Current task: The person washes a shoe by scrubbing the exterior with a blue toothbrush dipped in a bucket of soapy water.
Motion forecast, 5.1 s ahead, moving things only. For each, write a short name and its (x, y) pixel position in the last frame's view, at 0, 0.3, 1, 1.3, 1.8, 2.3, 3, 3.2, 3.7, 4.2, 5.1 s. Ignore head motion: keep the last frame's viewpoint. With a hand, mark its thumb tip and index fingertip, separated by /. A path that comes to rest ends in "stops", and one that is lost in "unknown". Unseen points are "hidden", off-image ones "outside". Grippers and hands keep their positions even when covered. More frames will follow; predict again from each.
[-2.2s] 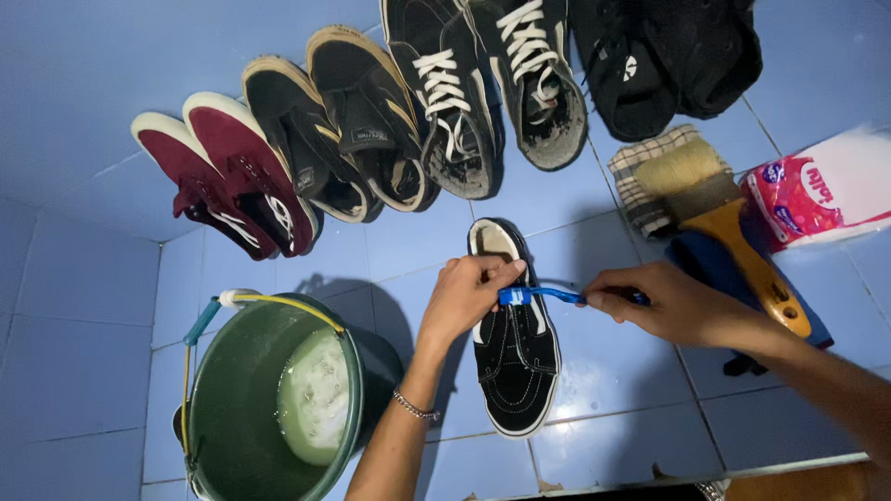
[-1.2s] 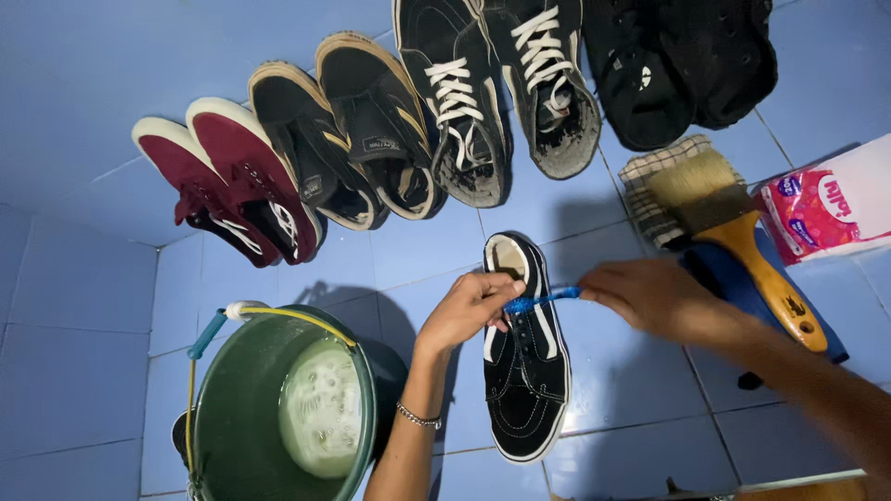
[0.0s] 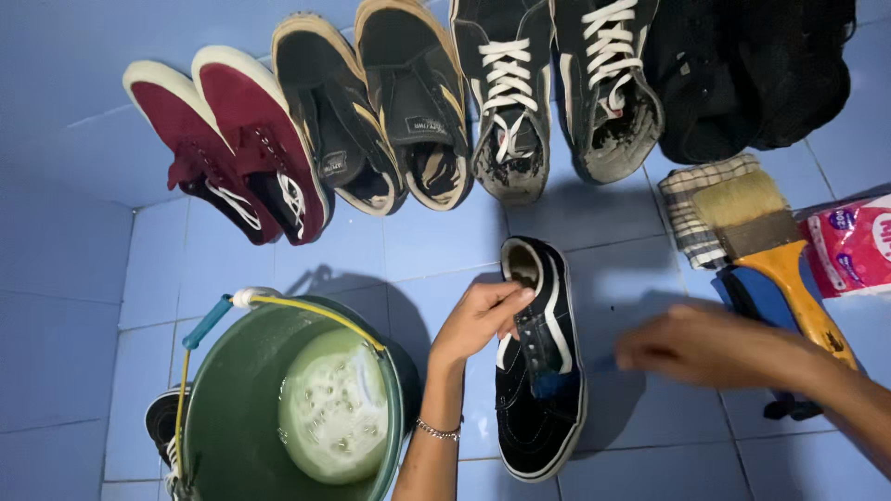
blue toothbrush: (585, 370) (585, 369) (599, 334) (594, 306) (593, 317) (597, 346) (598, 313) (599, 351) (602, 305) (600, 320) (599, 366)
black laceless sneaker with white stripe: (539, 363) (538, 363) (557, 364) (557, 363) (557, 362) (554, 363) stops
left hand: (533, 300)/(504, 332) (533, 303)/(507, 332) (543, 292)/(562, 324) (533, 285)/(558, 323) (508, 281)/(558, 320) (509, 283)/(559, 322) (560, 312)/(552, 328) (560, 310)/(539, 336) (525, 283)/(557, 320) (547, 302)/(556, 318) (549, 309)/(548, 319)
right hand: (631, 365)/(625, 381) (630, 365)/(615, 373) (630, 337)/(635, 347) (635, 304)/(629, 326) (631, 327)/(628, 340) (624, 349)/(628, 356) (635, 332)/(623, 334) (632, 355)/(626, 362) (640, 308)/(631, 309) (632, 318)/(628, 324) (637, 366)/(636, 378)

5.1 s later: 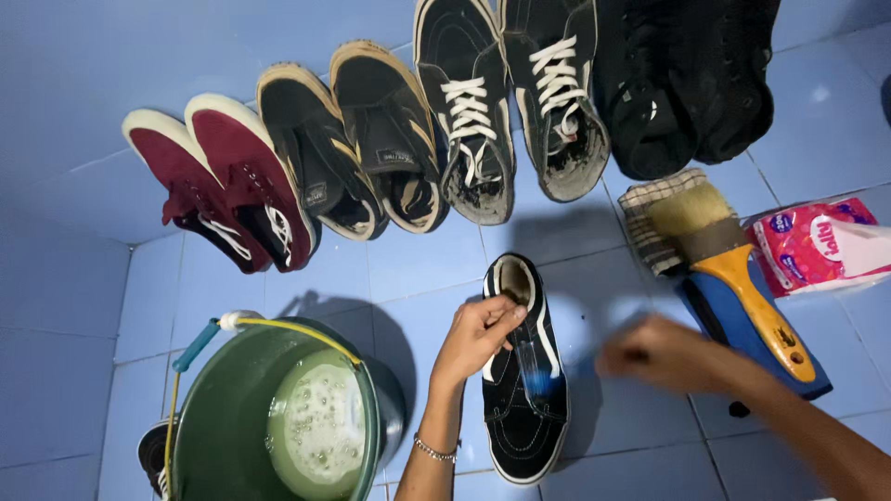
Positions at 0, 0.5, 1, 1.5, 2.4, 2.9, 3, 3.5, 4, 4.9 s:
blue toothbrush: (572, 372) (560, 337) (558, 344) (561, 359) (570, 405) (565, 409) (560, 358) (554, 338) (563, 323) (557, 331)
left hand: (521, 319)/(521, 329) (519, 317)/(514, 334) (512, 315)/(509, 332) (510, 316)/(505, 333) (509, 314)/(502, 333) (504, 314)/(489, 336) (503, 313)/(486, 337) (489, 297)/(496, 363) (485, 296)/(521, 324) (521, 317)/(517, 333)
right hand: (607, 369)/(608, 382) (591, 345)/(588, 346) (587, 355)/(583, 353) (593, 366)/(591, 370) (593, 407)/(627, 421) (588, 411)/(622, 428) (604, 365)/(592, 369) (585, 342)/(581, 344) (591, 329)/(580, 340) (582, 332)/(581, 338)

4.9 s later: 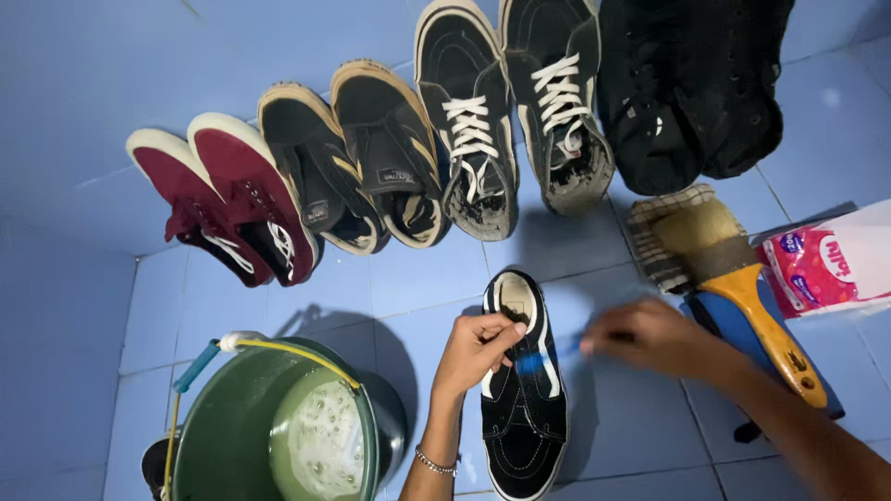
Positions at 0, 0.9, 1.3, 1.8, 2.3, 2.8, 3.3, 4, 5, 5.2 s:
blue toothbrush: (561, 352) (565, 329) (566, 366) (560, 376) (565, 370) (566, 336) (564, 341) (569, 391) (558, 398) (554, 358)
black laceless sneaker with white stripe: (523, 387) (524, 387) (524, 389) (525, 389) (524, 389) (524, 390) (524, 389) (524, 388) (523, 411) (524, 411)
left hand: (524, 337)/(521, 352) (519, 333)/(521, 346) (505, 320)/(523, 343) (507, 321)/(523, 342) (521, 337)/(524, 348) (523, 335)/(525, 346) (504, 320)/(527, 343) (525, 329)/(523, 345) (495, 318)/(505, 298) (496, 314)/(512, 295)
right hand: (586, 354)/(585, 360) (596, 340)/(601, 347) (590, 364)/(595, 366) (581, 375)/(590, 374) (590, 368)/(593, 375) (599, 343)/(593, 347) (595, 347)/(593, 357) (590, 388)/(598, 395) (591, 407)/(588, 407) (591, 369)/(588, 371)

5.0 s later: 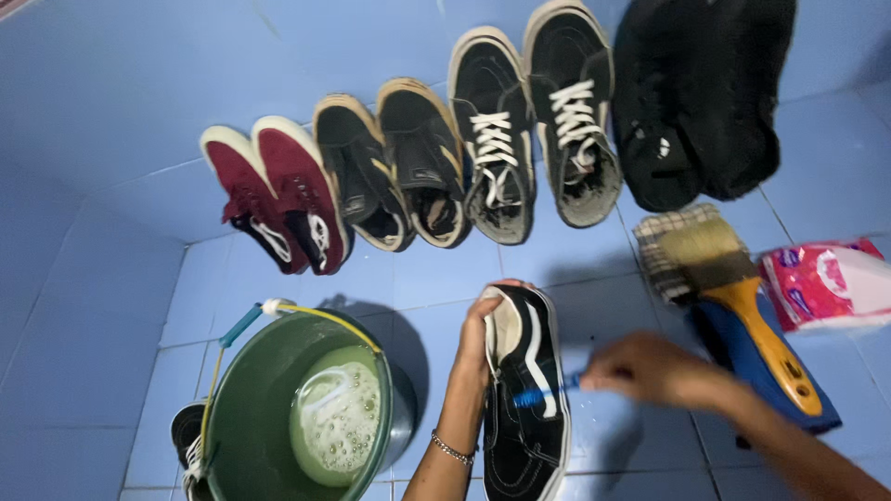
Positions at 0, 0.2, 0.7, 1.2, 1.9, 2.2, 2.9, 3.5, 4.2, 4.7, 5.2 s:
blue toothbrush: (560, 387) (557, 347) (521, 354) (546, 299) (517, 315) (553, 386) (545, 366) (544, 389) (549, 384) (549, 394) (551, 361)
black laceless sneaker with white stripe: (526, 397) (527, 398) (521, 406) (520, 407) (513, 402) (509, 397) (501, 392) (504, 390) (510, 389) (513, 389) (520, 393)
left hand: (505, 308)/(516, 291) (507, 306)/(523, 291) (513, 316)/(526, 304) (506, 372)/(484, 313) (502, 351)/(513, 322) (499, 348)/(510, 317) (486, 339)/(500, 311) (489, 337)/(504, 312) (497, 338)/(509, 309) (496, 339)/(511, 312) (499, 342)/(501, 377)
right hand: (590, 395)/(588, 398) (591, 358)/(590, 362) (529, 391)/(518, 368) (543, 353)/(540, 351) (525, 345)/(516, 341) (578, 379)/(596, 391) (585, 361)/(579, 369) (577, 387)/(569, 392) (583, 377)/(574, 384) (579, 390)/(575, 395) (581, 367)/(602, 378)

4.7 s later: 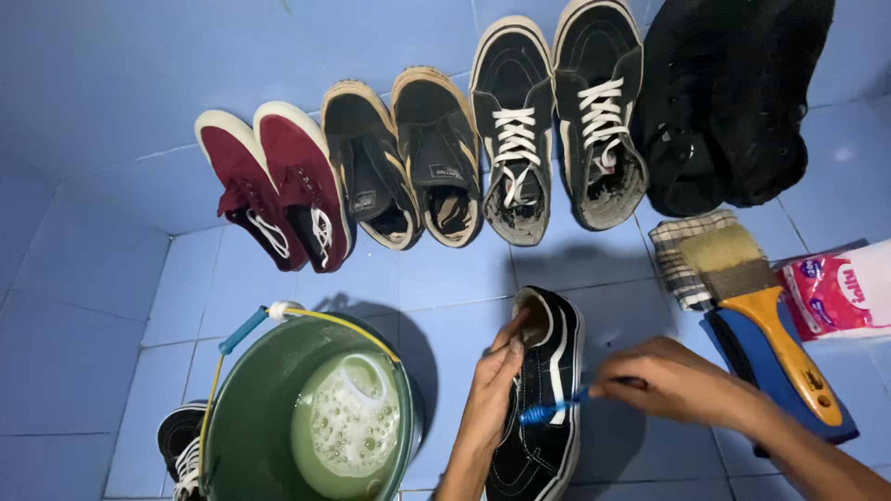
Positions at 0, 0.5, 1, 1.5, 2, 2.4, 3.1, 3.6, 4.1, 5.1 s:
blue toothbrush: (568, 404) (571, 370) (622, 387) (607, 383) (583, 389) (573, 403) (575, 429) (581, 418) (586, 413) (645, 316)
black laceless sneaker with white stripe: (536, 399) (541, 403) (559, 407) (555, 402) (539, 399) (536, 401) (536, 402) (537, 403) (537, 402) (547, 403)
left hand: (519, 347)/(531, 318) (520, 350)/(521, 387) (581, 375)/(572, 380) (577, 367)/(571, 382) (537, 354)/(528, 373) (533, 351)/(522, 375) (528, 349)/(521, 369) (530, 350)/(519, 371) (532, 351)/(523, 367) (543, 361)/(538, 335)
right hand: (601, 401)/(595, 405) (605, 377)/(624, 388) (646, 384)/(668, 407) (636, 393)/(638, 403) (618, 397)/(616, 409) (604, 405)/(607, 415) (610, 433)/(610, 440) (623, 426)/(610, 427) (633, 424)/(616, 424) (672, 358)/(654, 353)

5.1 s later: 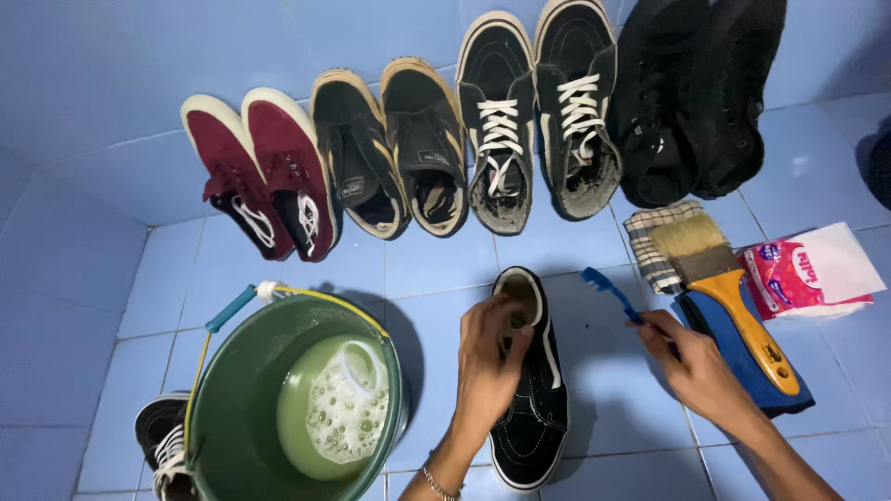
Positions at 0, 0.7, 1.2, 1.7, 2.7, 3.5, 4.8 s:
blue toothbrush: (621, 298) (306, 367) (352, 393) (346, 436) (324, 368) (426, 352) (572, 417)
left hand: (526, 336)/(521, 314) outside outside/(169, 483) outside/(194, 482) outside/(189, 487) outside (509, 315)/(508, 341)
right hand: (645, 335)/(629, 333) (359, 361)/(334, 343) (397, 368)/(392, 384) (376, 414)/(385, 406) (365, 363)/(373, 370) (483, 357)/(488, 368) (613, 416)/(610, 415)

